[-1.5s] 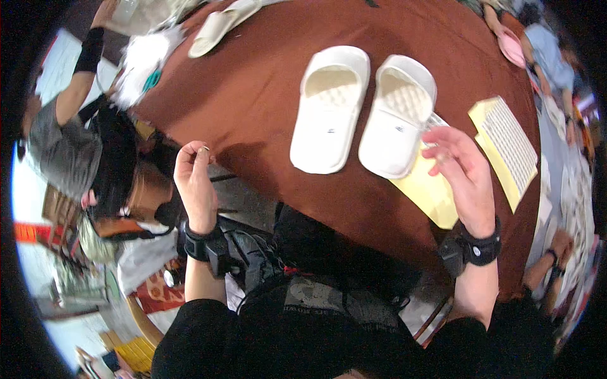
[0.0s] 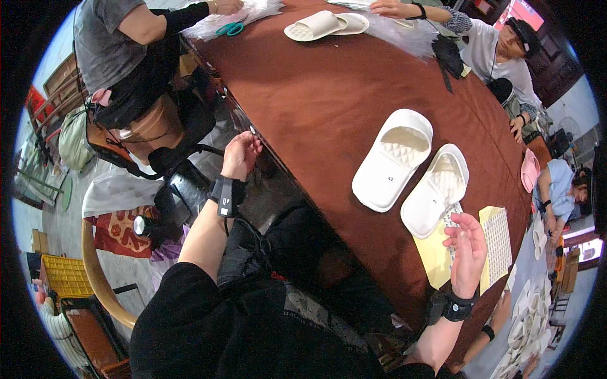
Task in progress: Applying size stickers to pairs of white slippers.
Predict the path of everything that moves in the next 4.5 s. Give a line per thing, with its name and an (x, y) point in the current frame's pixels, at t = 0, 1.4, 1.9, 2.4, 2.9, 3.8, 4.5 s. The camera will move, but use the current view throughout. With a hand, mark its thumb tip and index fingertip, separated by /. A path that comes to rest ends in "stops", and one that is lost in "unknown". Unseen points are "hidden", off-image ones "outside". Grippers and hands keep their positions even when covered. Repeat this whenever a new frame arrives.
small round size sticker marked 42: (390, 178) hidden hidden (385, 176) (384, 170) (381, 160) (383, 160)
left hand: (250, 134)/(252, 131) (383, 175)/(389, 172) (384, 172)/(383, 168) (383, 169)/(383, 165) (382, 171)/(381, 166) (379, 158)/(380, 153) (372, 155)/(379, 153)

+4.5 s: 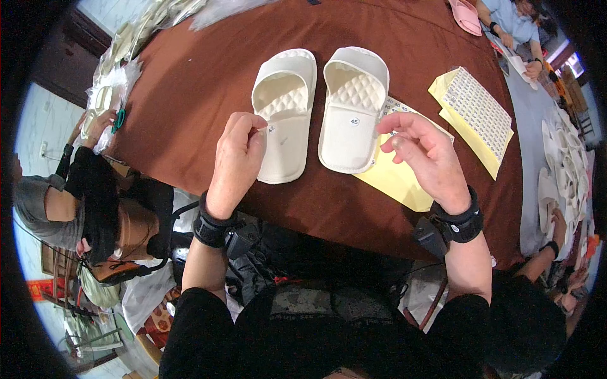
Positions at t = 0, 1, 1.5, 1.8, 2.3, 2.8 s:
small round size sticker marked 42: (270, 128) (279, 137) (284, 141) (281, 139) (276, 136) (271, 132)
left hand: (257, 133)/(261, 126) (267, 153)/(269, 138) (277, 143)/(277, 137) (278, 144)/(277, 140) (273, 140)/(273, 138) (262, 136)/(269, 134)

